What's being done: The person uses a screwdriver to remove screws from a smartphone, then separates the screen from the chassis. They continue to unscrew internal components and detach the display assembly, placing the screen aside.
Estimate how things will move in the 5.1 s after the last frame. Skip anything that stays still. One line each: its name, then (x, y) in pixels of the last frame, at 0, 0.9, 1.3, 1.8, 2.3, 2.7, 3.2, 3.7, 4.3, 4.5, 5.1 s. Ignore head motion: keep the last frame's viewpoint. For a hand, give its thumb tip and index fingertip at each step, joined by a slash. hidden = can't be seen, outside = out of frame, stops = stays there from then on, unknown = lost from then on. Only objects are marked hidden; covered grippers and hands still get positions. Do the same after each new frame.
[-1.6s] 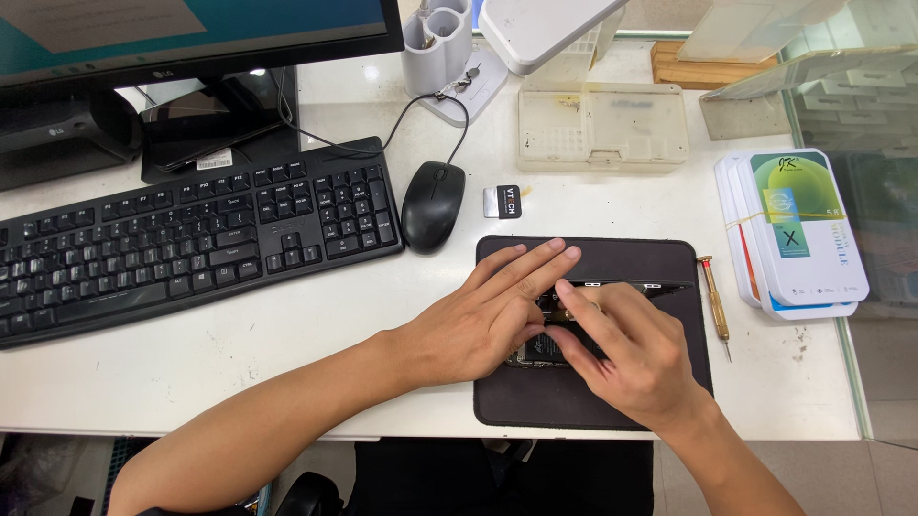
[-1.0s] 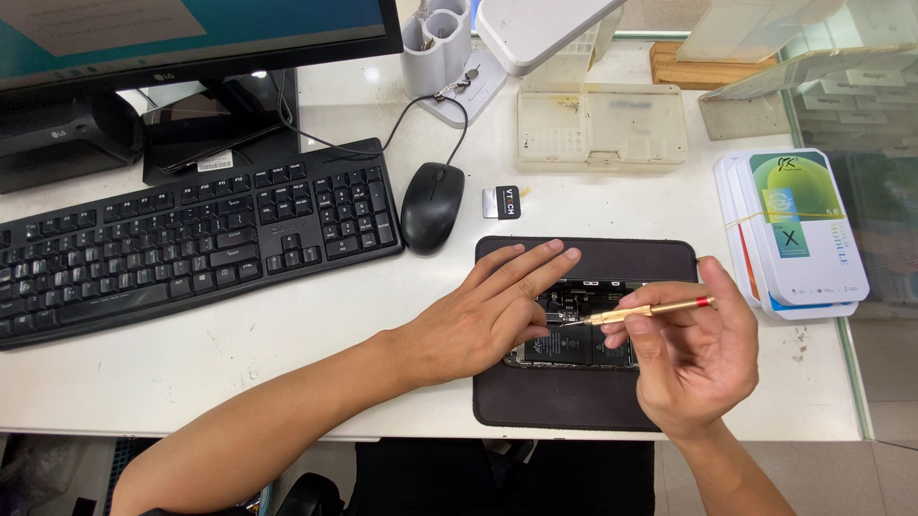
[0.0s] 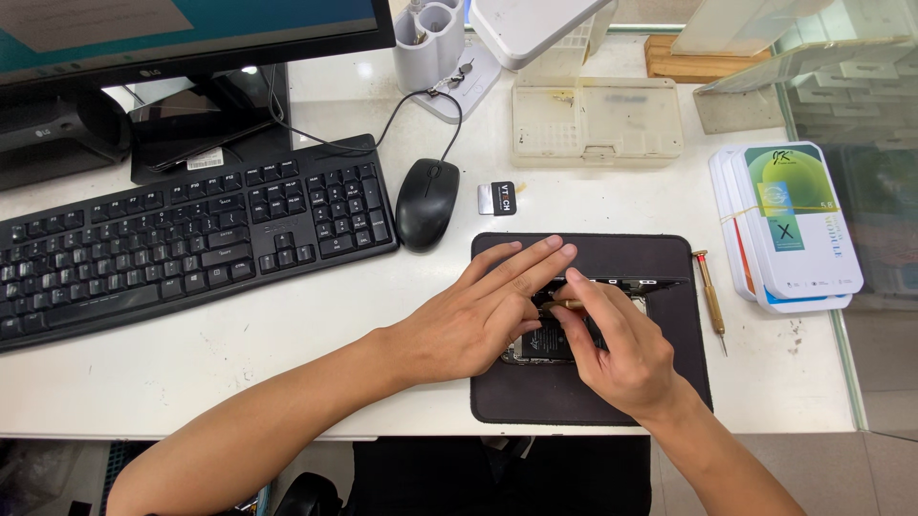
gold precision screwdriver with red band: (565, 304) (560, 302) (547, 304) (543, 304) (552, 297) (546, 308) (603, 311) (607, 314) (591, 307) (559, 309) (554, 305)
left hand: (538, 322)/(536, 299) (536, 322)/(541, 295) (535, 324)/(543, 293) (532, 325)/(554, 282) (533, 324)/(543, 295) (531, 326)/(535, 299) (534, 330)/(527, 312) (539, 334)/(522, 316) (531, 326)/(535, 305) (529, 325)/(537, 304) (527, 326)/(538, 297)
right hand: (558, 306)/(576, 272) (555, 304)/(569, 269) (544, 310)/(547, 278) (534, 322)/(536, 281) (546, 300)/(554, 268) (567, 308)/(551, 278) (605, 310)/(644, 270) (612, 319)/(662, 271) (601, 308)/(627, 266) (564, 310)/(575, 273) (552, 307)/(563, 270)

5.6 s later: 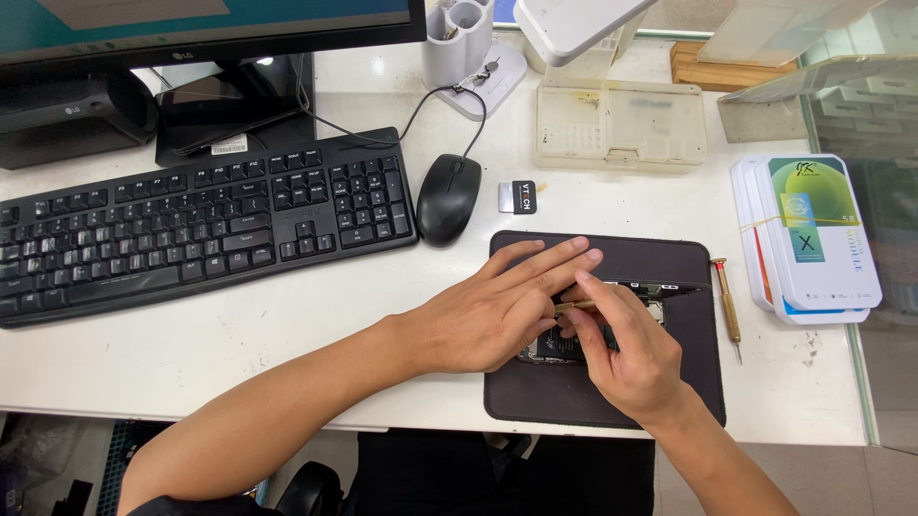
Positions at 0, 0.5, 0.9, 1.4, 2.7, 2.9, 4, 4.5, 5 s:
gold precision screwdriver with red band: (574, 305) (569, 309) (565, 313) (575, 300) (567, 312) (604, 313) (632, 311) (654, 317) (644, 326)
left hand: (545, 321)/(557, 298) (553, 328)/(579, 287) (551, 326)/(571, 292) (551, 324)/(563, 299) (551, 322)/(563, 299) (548, 322)/(550, 305) (556, 330)/(545, 318) (552, 340)/(565, 310) (561, 129)/(560, 123)
right hand: (568, 308)/(582, 272) (558, 314)/(553, 292) (553, 324)/(568, 287) (564, 305)/(576, 276) (566, 314)/(578, 284) (618, 312)/(648, 280) (651, 310)/(690, 264) (646, 297)/(643, 281) (647, 302)/(631, 283)

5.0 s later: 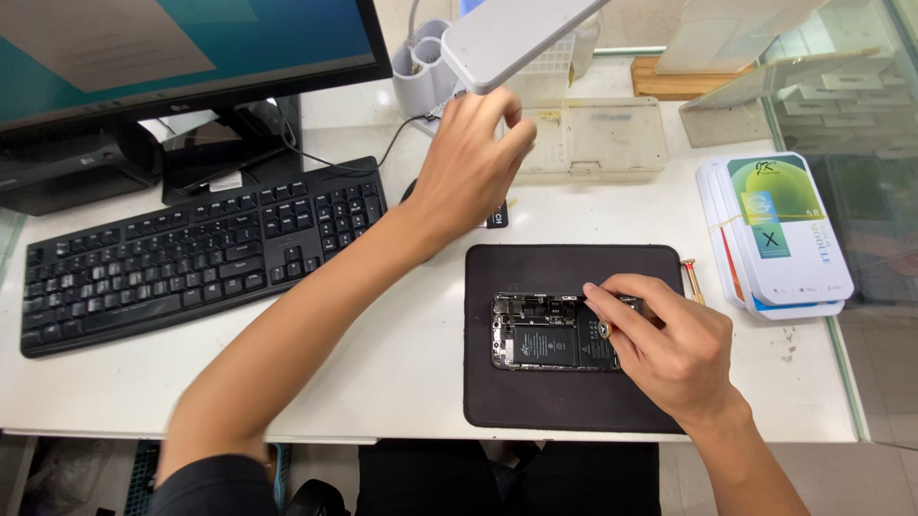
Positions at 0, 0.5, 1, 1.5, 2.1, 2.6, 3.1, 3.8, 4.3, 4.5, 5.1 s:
gold precision screwdriver with red band: (608, 328) (623, 325) (623, 327) (620, 331) (623, 333) (621, 332) (580, 357) (566, 353) stops
left hand: (521, 149)/(517, 144) (501, 118)/(506, 111) (515, 114)/(517, 112) (516, 120)/(509, 116) (520, 110)/(513, 111) (550, 294)/(559, 227) (523, 383)/(554, 276) (517, 390)/(551, 282) stops
right hand: (612, 306)/(591, 288) (608, 307)/(592, 291) (607, 309)/(590, 293) (608, 310)/(590, 294) (609, 312)/(593, 297) (612, 306)/(594, 290) (579, 333)/(561, 316) (570, 339)/(558, 319) (573, 333)/(560, 316) (570, 337)/(562, 317) (558, 334)/(558, 315)

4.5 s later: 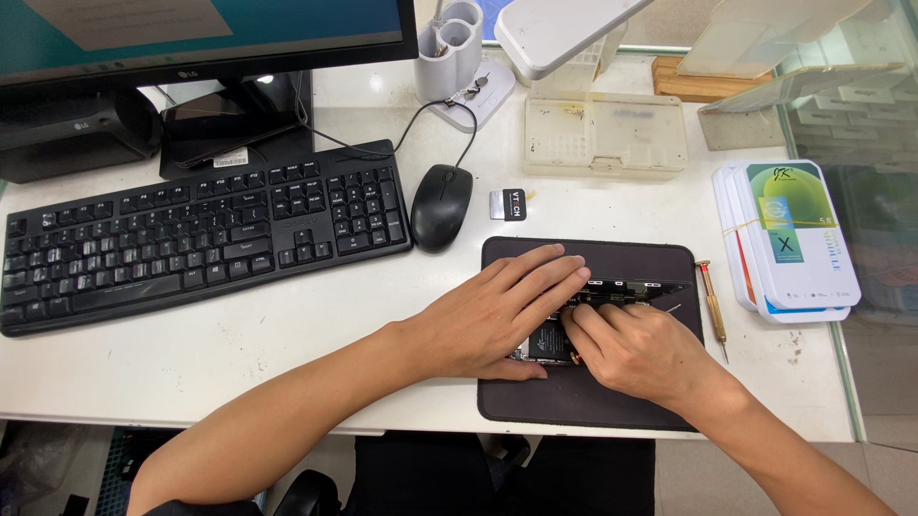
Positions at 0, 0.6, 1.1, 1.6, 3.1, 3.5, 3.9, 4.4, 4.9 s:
gold precision screwdriver with red band: (579, 355) (587, 353) (580, 358) (589, 342) (591, 123) (721, 232) (585, 347) stops
right hand: (590, 332)/(583, 312) (579, 328)/(580, 310) (564, 339)/(569, 319) (572, 339)/(572, 321) (585, 129)/(576, 116) (668, 220)/(678, 218) (575, 326)/(579, 318) (578, 337)/(578, 322) (573, 337)/(579, 325)

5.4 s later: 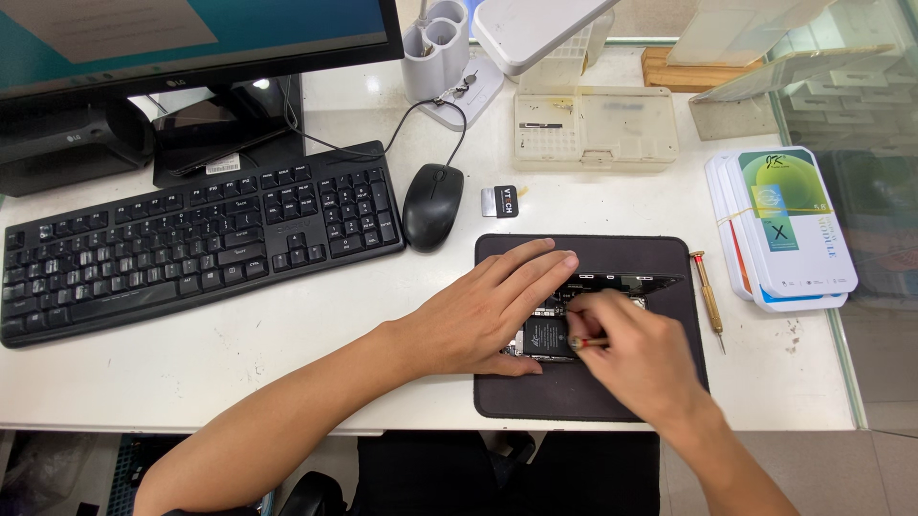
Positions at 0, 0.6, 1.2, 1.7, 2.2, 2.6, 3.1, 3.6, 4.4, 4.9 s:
gold precision screwdriver with red band: (591, 341) (606, 343) (597, 349) (596, 353) (622, 327) (594, 345) (575, 333) (567, 351) (592, 352) (553, 337)
right hand: (577, 327)/(575, 311) (595, 330)/(587, 309) (589, 328)/(588, 311) (597, 332)/(587, 312) (601, 332)/(612, 325) (574, 322)/(576, 306) (576, 316)/(561, 304) (576, 323)/(568, 311) (570, 326)/(565, 317) (544, 325)/(551, 321)

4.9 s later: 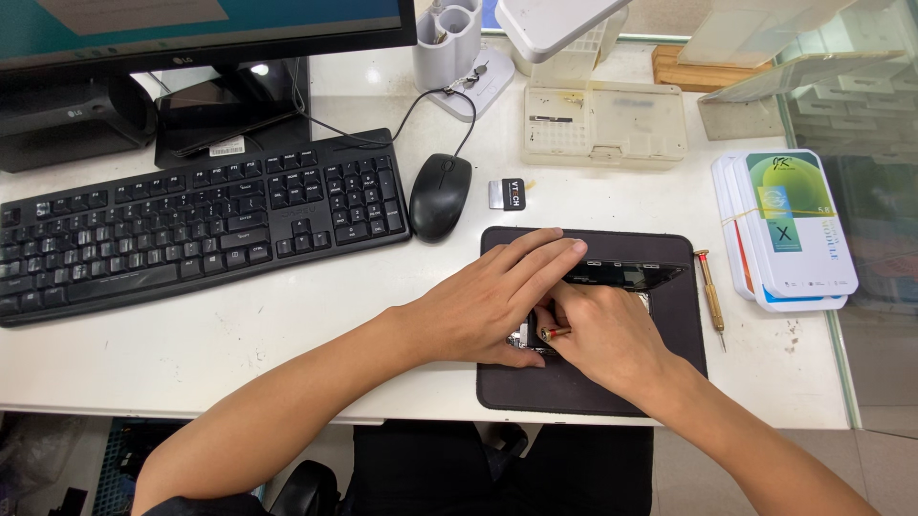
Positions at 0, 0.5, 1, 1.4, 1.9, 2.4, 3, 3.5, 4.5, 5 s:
gold precision screwdriver with red band: (559, 331) (556, 329) (552, 330) (565, 335) (555, 332) (558, 331) (728, 340) (683, 294) (724, 284) (824, 393)
phone display assembly: (600, 274) (600, 276) (600, 275) (599, 276) (596, 276) (596, 276) (598, 275) (601, 269) (609, 251) (702, 310)
left hand: (533, 369)/(579, 247) (531, 370)/(577, 247) (533, 372)/(574, 244) (532, 371)/(574, 244) (531, 371)/(573, 245) (531, 371)/(575, 243) (555, 368)/(574, 231) (546, 274)/(552, 250) (536, 246)/(544, 218) (572, 378)/(589, 285)
right hand: (550, 319)/(558, 315) (545, 320)/(557, 312) (547, 330)/(557, 313) (554, 320)/(550, 300) (544, 323)/(538, 308) (542, 318)/(540, 303) (685, 286)/(693, 276) (651, 290)/(655, 280) (674, 278)/(673, 274) (771, 372)/(751, 331)

